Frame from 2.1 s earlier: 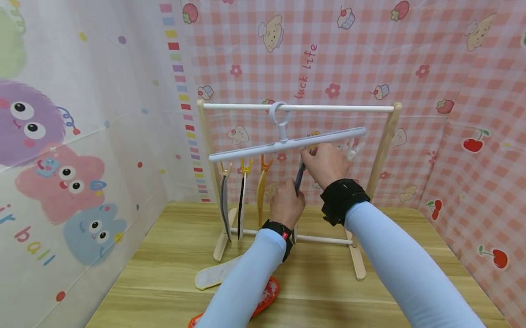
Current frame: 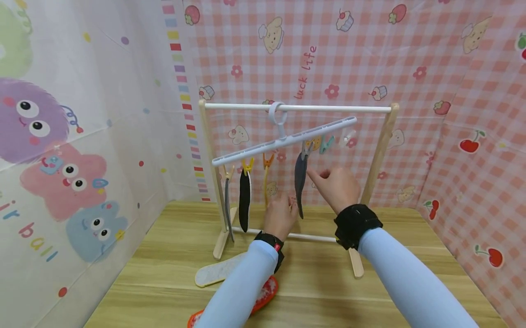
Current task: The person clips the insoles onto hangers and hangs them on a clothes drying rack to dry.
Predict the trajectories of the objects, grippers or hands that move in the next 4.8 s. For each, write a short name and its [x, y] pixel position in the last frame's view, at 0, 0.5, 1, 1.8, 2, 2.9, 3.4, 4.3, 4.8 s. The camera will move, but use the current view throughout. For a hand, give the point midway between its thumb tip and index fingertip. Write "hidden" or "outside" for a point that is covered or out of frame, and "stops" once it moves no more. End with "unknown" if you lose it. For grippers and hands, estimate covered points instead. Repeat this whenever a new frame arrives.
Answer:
left hand: [290, 202] [287, 208] [280, 212] [274, 218] [272, 219] [266, 223] [255, 231] [242, 239] [246, 253]
right hand: [308, 177] [313, 186] [315, 197] [318, 217] [318, 221] [319, 248] [317, 258] [318, 266] [319, 267]

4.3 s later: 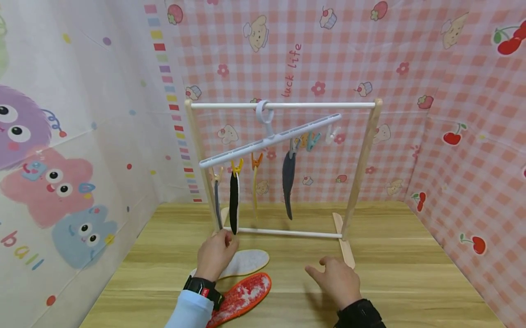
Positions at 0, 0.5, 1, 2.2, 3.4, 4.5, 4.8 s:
red patterned insole: [233, 302] [233, 302] [233, 302] [233, 302] [235, 301] [242, 299] [246, 294]
left hand: [234, 238] [238, 252] [238, 264] [233, 277] [242, 285] [251, 285] [252, 280]

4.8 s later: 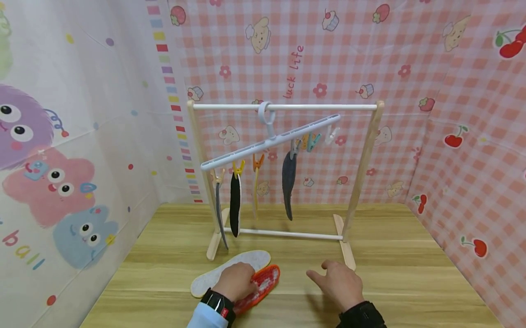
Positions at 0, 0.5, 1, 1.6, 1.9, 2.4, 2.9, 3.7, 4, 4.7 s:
red patterned insole: [248, 295] [253, 286] [257, 277] [262, 271] [263, 269] [267, 265] [269, 261] [273, 255] [275, 254] [280, 248]
left hand: [252, 281] [255, 270] [259, 263] [264, 257] [265, 255] [268, 251] [272, 246] [276, 242] [278, 241] [282, 236]
right hand: [311, 265] [312, 266] [313, 267] [314, 267] [314, 267] [315, 265] [317, 260] [319, 250] [320, 247] [321, 231]

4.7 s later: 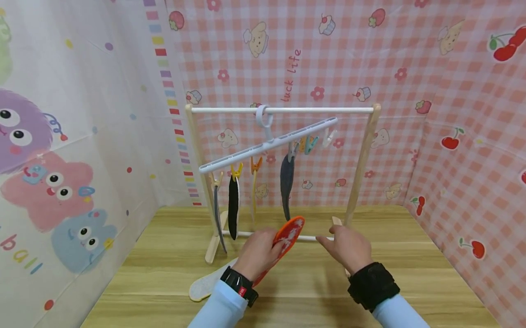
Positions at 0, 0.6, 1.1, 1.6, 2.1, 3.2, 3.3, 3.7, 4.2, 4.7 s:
red patterned insole: [279, 251] [281, 245] [286, 235] [289, 227] [291, 221] [293, 207] [293, 207] [293, 202] [294, 201] [295, 198]
left hand: [281, 238] [282, 233] [286, 225] [288, 218] [289, 214] [292, 199] [292, 198] [291, 195] stops
right hand: [319, 234] [319, 217] [319, 206] [320, 195] [320, 185] [315, 167] [313, 164] [309, 157] [305, 151] [306, 147]

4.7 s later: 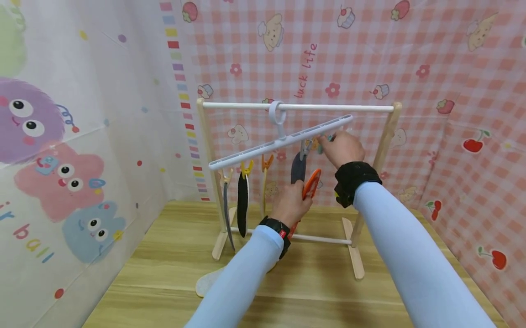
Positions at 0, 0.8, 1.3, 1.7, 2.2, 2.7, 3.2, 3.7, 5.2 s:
left hand: [304, 193] [306, 193] [307, 193] [306, 194] [307, 195] [308, 192] [309, 192] [309, 192] [306, 204]
right hand: [319, 146] [322, 152] [322, 155] [323, 158] [323, 159] [321, 161] [320, 162] [318, 162] [313, 172]

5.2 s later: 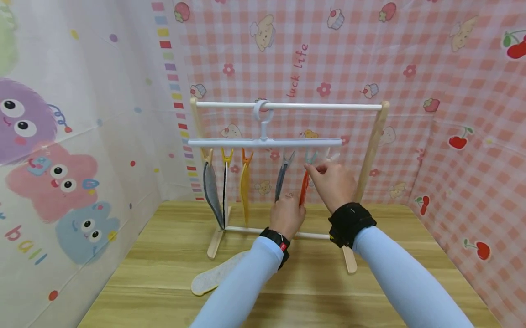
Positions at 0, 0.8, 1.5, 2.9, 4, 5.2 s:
red patterned insole: [303, 193] [305, 182] stops
left hand: [299, 201] [284, 211] [259, 214] [247, 223] [244, 242] [244, 253]
right hand: [305, 170] [311, 179] [312, 194] [314, 224] [314, 241] [315, 245]

